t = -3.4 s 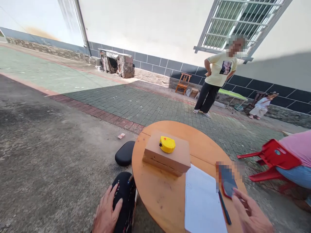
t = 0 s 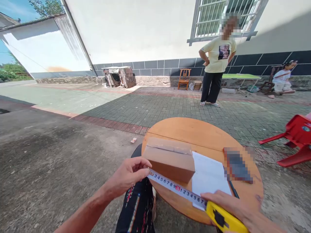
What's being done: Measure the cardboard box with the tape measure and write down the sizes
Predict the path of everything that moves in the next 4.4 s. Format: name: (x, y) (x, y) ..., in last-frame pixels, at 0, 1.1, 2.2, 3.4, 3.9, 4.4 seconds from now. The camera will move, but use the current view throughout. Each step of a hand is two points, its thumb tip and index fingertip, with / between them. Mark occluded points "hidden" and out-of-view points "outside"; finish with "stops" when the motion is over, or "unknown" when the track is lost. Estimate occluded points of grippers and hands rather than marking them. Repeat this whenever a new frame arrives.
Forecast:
yellow tape measure: (225, 220) (213, 151) (215, 153) (211, 152) (215, 186) (164, 214)
left hand: (151, 169)/(152, 168) (152, 138)/(150, 140) (153, 137)/(152, 138) (153, 137)/(152, 139) (151, 126)/(152, 127) (173, 138)/(175, 140)
right hand: (225, 221)/(208, 187) (213, 153)/(201, 146) (209, 154)/(199, 147) (205, 154)/(195, 147) (201, 181)/(190, 168) (156, 200)/(154, 194)

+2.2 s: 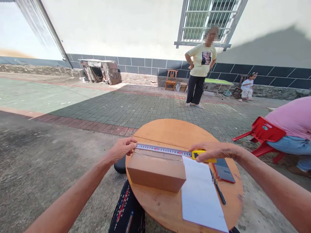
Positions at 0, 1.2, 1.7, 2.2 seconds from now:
yellow tape measure: (203, 156) (199, 156) (205, 202) outside
left hand: (139, 144)/(138, 145) (139, 145)/(138, 146) (137, 133)/(138, 133) (162, 145)/(164, 147)
right hand: (200, 161)/(188, 152) (195, 161)/(184, 153) (196, 200)/(181, 181) (142, 230)/(140, 217)

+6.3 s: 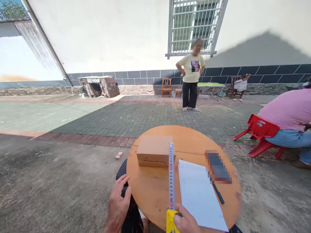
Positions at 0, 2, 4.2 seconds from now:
yellow tape measure: (173, 221) outside (152, 146)
black pen: (217, 191) (217, 191) (214, 185)
left hand: (130, 186)/(131, 178) (133, 181)/(134, 173) (135, 203)/(132, 189)
right hand: (165, 206)/(165, 207) outside (216, 181)/(216, 186)

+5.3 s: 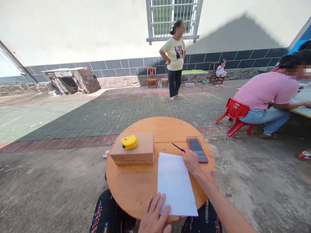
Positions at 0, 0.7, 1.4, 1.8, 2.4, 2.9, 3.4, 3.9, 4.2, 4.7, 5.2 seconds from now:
black pen: (181, 150) outside hidden hidden (217, 193) (178, 158) stops
left hand: (171, 224)/(169, 208) (171, 225)/(171, 213) (168, 224)/(170, 211) (168, 221)/(170, 209) (167, 213)/(170, 203) (167, 175)/(171, 177) (167, 176)/(171, 174) stops
right hand: (185, 152)/(181, 150) outside/(204, 225) unknown

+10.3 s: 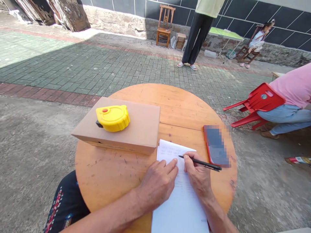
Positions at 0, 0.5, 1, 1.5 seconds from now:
black pen: (200, 162) (200, 163) (208, 162) (193, 172)
right hand: (186, 155)/(184, 158) (186, 155)/(183, 158) (192, 152)/(189, 153) (201, 167)/(187, 156)

